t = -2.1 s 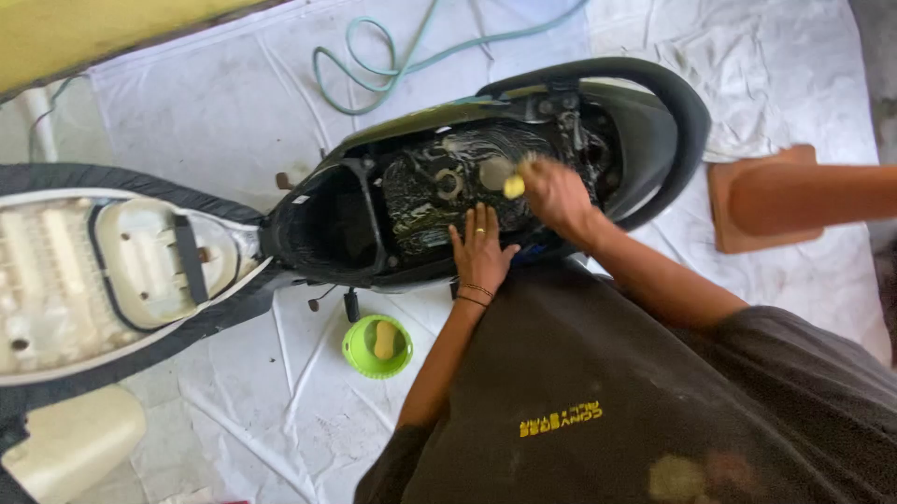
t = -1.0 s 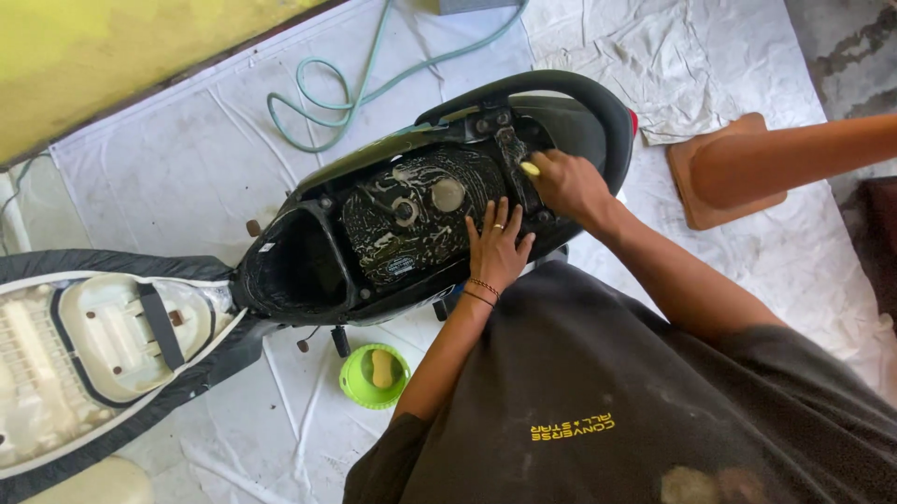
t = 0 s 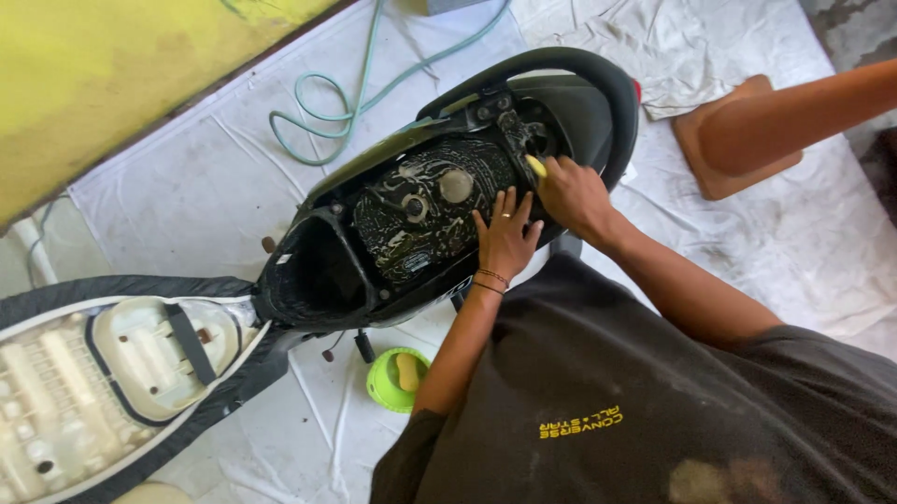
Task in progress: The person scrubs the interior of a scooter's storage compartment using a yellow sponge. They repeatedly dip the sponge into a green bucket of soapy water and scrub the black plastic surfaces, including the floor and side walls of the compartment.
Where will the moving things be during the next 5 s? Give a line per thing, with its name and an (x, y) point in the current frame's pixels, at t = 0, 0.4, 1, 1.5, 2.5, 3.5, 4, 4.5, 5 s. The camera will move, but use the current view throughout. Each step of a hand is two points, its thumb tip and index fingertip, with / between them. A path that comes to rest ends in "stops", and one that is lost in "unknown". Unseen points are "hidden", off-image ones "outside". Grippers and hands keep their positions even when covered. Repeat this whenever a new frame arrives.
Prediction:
yellow-handled scrub brush: (537, 165) (548, 117) (554, 164) (536, 194) (501, 230) (378, 192) (406, 153) (410, 176) (491, 203)
left hand: (542, 222)/(530, 193) (533, 227)/(525, 198) (548, 237)/(544, 198) (540, 231)/(537, 205) (496, 241)/(473, 227) (452, 257)/(434, 226) (445, 249)/(430, 227) (431, 250)/(414, 234) (430, 267)/(417, 247)
right hand: (546, 184)/(549, 172) (539, 137)/(552, 133) (547, 177)/(553, 172) (541, 199)/(531, 195) (508, 233)/(497, 228) (383, 197)/(372, 193) (412, 160)/(412, 156) (403, 186)/(411, 181) (497, 206)/(497, 193)

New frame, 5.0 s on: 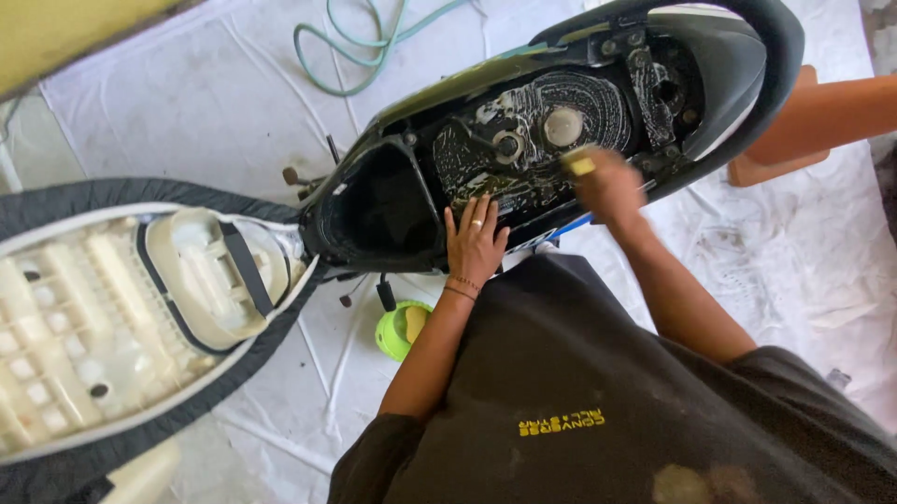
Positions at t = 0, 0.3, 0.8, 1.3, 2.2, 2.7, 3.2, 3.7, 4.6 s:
yellow-handled scrub brush: (579, 165) (536, 196) (501, 237) (471, 207) (454, 200) (493, 176) (423, 148) (382, 180) (369, 191)
left hand: (508, 226)/(495, 203) (505, 226)/(488, 200) (493, 230)/(475, 197) (454, 235)/(452, 208) (491, 237)/(478, 202) (489, 237)/(474, 202) (477, 248)/(455, 217) (454, 261)/(440, 237) (398, 272)/(363, 254)
right hand: (584, 169)/(589, 155) (530, 198)/(531, 186) (498, 238)/(488, 228) (479, 208)/(479, 203) (459, 194)/(456, 194) (494, 179)/(490, 174) (429, 165)/(438, 155) (396, 158)/(399, 159) (353, 196)/(357, 199)

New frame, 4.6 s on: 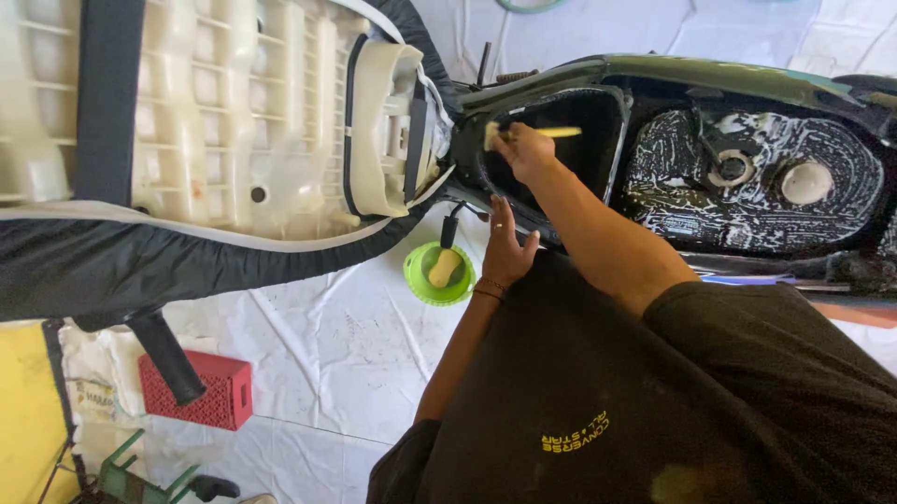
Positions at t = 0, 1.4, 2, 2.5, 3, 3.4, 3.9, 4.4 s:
yellow-handled scrub brush: (530, 134) (524, 156) (548, 155) (540, 153) (530, 142) (533, 159) (515, 141) (584, 188)
left hand: (537, 235)/(505, 197) (522, 213)/(493, 175) (523, 212)/(495, 175) (534, 218)/(509, 186) (546, 225)/(535, 210) (526, 234)/(501, 195) (524, 243)/(509, 200) (547, 241)/(555, 207)
right hand: (510, 131)/(510, 135) (518, 153)/(517, 148) (563, 138)/(565, 138) (563, 143)/(567, 145) (556, 140)/(561, 145) (526, 193)/(536, 191) (500, 131)/(504, 145) (576, 223)/(589, 211)

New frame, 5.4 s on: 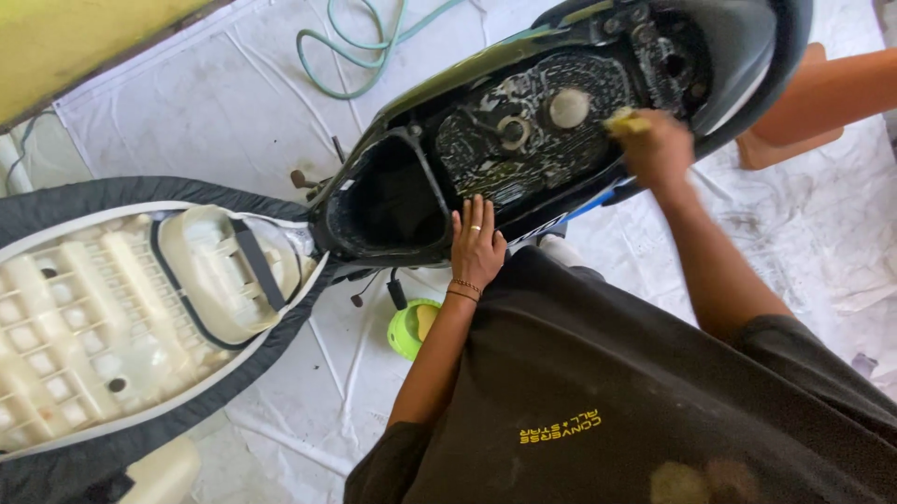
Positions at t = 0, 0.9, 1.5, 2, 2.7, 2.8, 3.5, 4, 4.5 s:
yellow-handled scrub brush: (625, 125) (433, 148) (504, 172) (536, 92) (561, 84) (507, 89) (653, 103) (655, 33) (671, 56)
left hand: (496, 229)/(490, 196) (499, 219)/(467, 193) (515, 223)/(494, 193) (579, 194)/(567, 158) (601, 181)/(581, 148) (604, 179)/(583, 146) (636, 182)/(619, 143) (694, 163)/(663, 132) (694, 161)/(672, 128)
right hand: (610, 135)/(619, 133) (450, 145)/(447, 142) (518, 178)/(504, 169) (546, 95)/(537, 83) (567, 82)/(558, 71) (516, 91)/(506, 84) (657, 117)/(649, 104) (660, 53)/(656, 43) (678, 69)/(671, 53)

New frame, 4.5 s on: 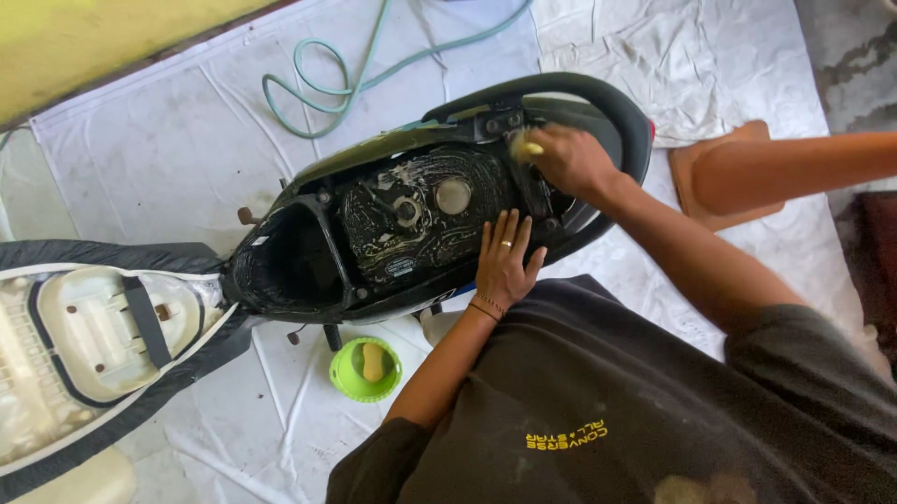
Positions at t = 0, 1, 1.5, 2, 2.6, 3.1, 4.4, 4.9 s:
yellow-handled scrub brush: (527, 147) (552, 187) (554, 186) (498, 172) (454, 230) (372, 266) (341, 253) (322, 217)
left hand: (546, 244)/(529, 213) (539, 241)/(524, 209) (529, 251)/(511, 219) (510, 252)/(491, 224) (445, 265)/(421, 246) (381, 279)/(356, 255) (381, 303)/(374, 271) (386, 298)/(367, 261)
right hand: (534, 159)/(528, 143) (539, 211)/(555, 204) (562, 205)/(571, 196) (503, 171)/(496, 160) (461, 239)/(456, 233) (377, 268)/(375, 258) (353, 254)/(352, 249) (341, 217)/(342, 217)

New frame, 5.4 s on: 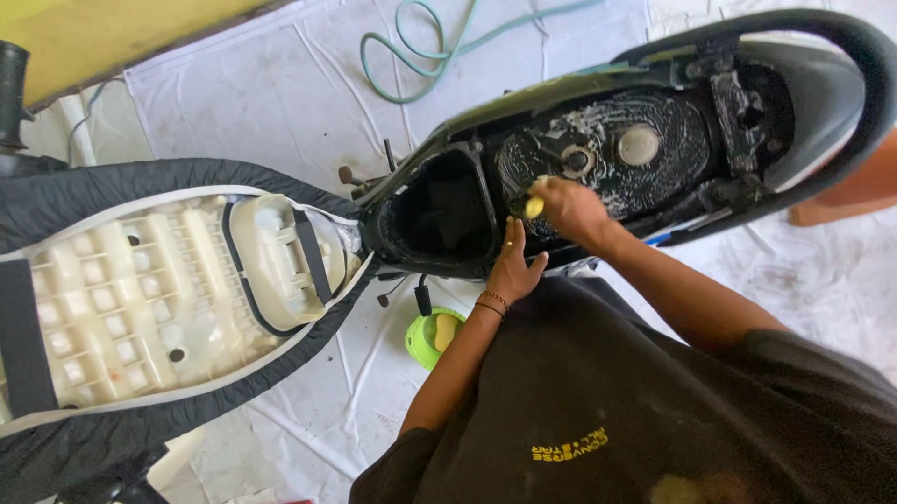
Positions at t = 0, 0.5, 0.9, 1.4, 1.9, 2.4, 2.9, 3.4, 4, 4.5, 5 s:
yellow-handled scrub brush: (535, 202) (512, 186) (689, 147) (645, 138) (532, 136) (608, 115) (550, 168) (669, 154) (676, 115) (587, 199) (501, 163)
left hand: (547, 252)/(518, 216) (552, 228)/(515, 208) (592, 249)/(571, 213) (635, 246)/(625, 205) (642, 230)/(630, 195) (637, 229)/(627, 193) (611, 231)/(597, 197) (602, 243)/(593, 206) (607, 229)/(597, 202) (566, 215)/(549, 200) (539, 234)/(522, 216)
right hand: (542, 198)/(530, 186) (525, 184)/(520, 171) (674, 157)/(679, 145) (650, 142)/(649, 129) (546, 128)/(536, 122) (615, 118)/(604, 112) (582, 157)/(584, 161) (684, 158)/(674, 153) (670, 123)/(670, 116) (593, 200)/(581, 191) (511, 169)/(500, 158)

